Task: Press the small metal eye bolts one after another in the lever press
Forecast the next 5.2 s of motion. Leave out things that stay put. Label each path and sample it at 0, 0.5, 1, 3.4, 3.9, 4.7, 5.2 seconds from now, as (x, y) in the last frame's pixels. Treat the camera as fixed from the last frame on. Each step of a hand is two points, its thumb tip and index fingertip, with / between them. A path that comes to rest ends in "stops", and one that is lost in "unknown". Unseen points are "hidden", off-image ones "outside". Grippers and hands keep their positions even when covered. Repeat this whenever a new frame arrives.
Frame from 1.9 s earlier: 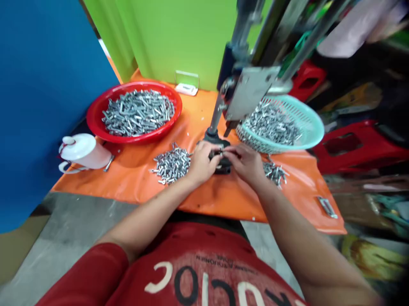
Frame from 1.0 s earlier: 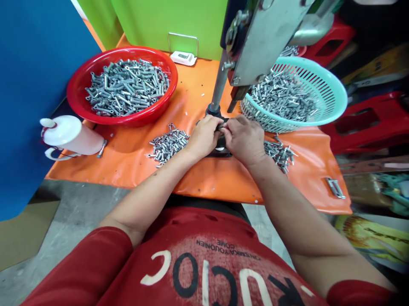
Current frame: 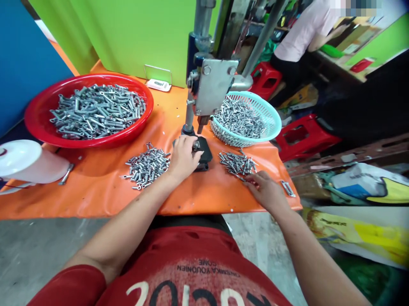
small metal eye bolt: (196, 146) (208, 171) (193, 144) (196, 145) (190, 144) hidden hidden
small metal pin: (245, 178) (216, 168) (199, 140) hidden hidden hidden hidden
left hand: (201, 151)/(199, 141) (214, 170)/(215, 173) (196, 146)/(196, 145) (198, 148)/(196, 140) (188, 142)/(189, 145) (163, 152)/(164, 152) (163, 151)/(163, 152)
right hand: (246, 182)/(247, 180) (218, 168)/(217, 165) (200, 140)/(200, 141) unknown

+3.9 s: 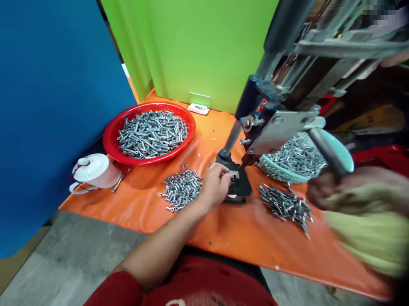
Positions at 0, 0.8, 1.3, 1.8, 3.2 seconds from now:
small metal eye bolt: hidden hidden (199, 176) (232, 190) (239, 188)
left hand: (229, 172)/(229, 175) (198, 176)/(199, 176) (199, 176)/(198, 176) (236, 191)/(236, 190) (244, 188)/(244, 189)

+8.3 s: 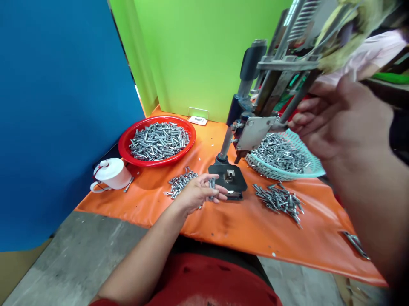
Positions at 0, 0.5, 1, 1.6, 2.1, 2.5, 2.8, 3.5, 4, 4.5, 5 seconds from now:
small metal eye bolt: (212, 184) (235, 200) (243, 206) (251, 214) (365, 232) (356, 236) stops
small metal eye bolt: hidden hidden hidden hidden hidden hidden hidden hidden (212, 194) (229, 191) (227, 173)
small metal pin: hidden hidden hidden hidden hidden hidden hidden hidden (249, 212) (237, 186) hidden
left hand: (220, 192)/(219, 176) (240, 203)/(238, 194) (244, 208)/(239, 205) (254, 216)/(247, 212) (250, 211)/(244, 207) (239, 196)/(235, 198) (199, 167)/(197, 166) (203, 197)/(203, 199) (212, 196)/(214, 195) (232, 193)/(231, 184) (228, 177)/(231, 171)

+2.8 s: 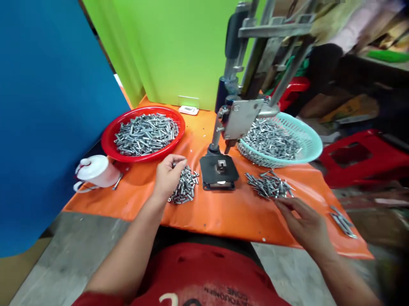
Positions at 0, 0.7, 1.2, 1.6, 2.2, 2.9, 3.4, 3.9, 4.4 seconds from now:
press lever with yellow cloth-wrapped handle: (329, 21) (329, 21) (329, 21) (329, 21) (329, 21) (329, 21) (329, 21) outside hidden
small metal eye bolt: hidden hidden (202, 186) (219, 182) (218, 163) (221, 165) (222, 164) (228, 86) (230, 84)
small metal pin: hidden hidden (239, 201) (227, 176) hidden hidden hidden hidden hidden
left hand: (186, 159)/(185, 158) (193, 190)/(194, 191) (202, 188)/(204, 187) (222, 184)/(221, 174) (218, 167)/(221, 161) (223, 167)/(224, 162) (223, 163)/(223, 165) (234, 82)/(231, 85) (234, 85)/(233, 88)
right hand: (279, 205)/(276, 200) (253, 210)/(249, 206) (240, 202)/(236, 201) (230, 177)/(228, 176) (224, 165)/(222, 163) (232, 165)/(231, 160) (344, 37)/(336, 41) unknown

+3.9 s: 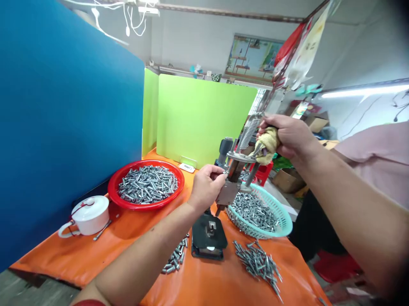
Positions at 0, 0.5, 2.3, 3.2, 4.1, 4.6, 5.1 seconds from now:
press lever with yellow cloth-wrapped handle: (274, 169) (292, 180) (272, 141) stops
small metal eye bolt: (222, 174) (223, 172) (209, 232) (210, 223) (219, 231) (215, 223) (213, 221)
left hand: (226, 174)/(224, 174) (225, 174)/(225, 175) (212, 233)/(211, 232) (209, 228)/(214, 222) (220, 237)/(219, 230) (215, 229)/(213, 223) (213, 226)/(213, 224)

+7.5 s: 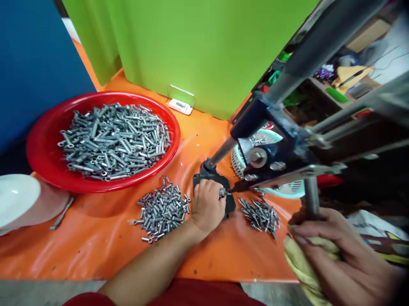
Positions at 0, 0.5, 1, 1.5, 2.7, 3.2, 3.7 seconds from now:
press lever with yellow cloth-wrapped handle: (307, 263) (258, 221) (329, 166) outside outside outside outside
small metal eye bolt: hidden hidden hidden (193, 201) (288, 190) (306, 153) (306, 155)
left hand: (221, 196)/(225, 192) (234, 199)/(231, 193) (193, 203)/(193, 198) (200, 207)/(200, 203) (328, 199)/(304, 188) (338, 152)/(329, 153) (343, 153)/(337, 155)
right hand: (294, 236)/(289, 229) (262, 208)/(263, 205) unknown

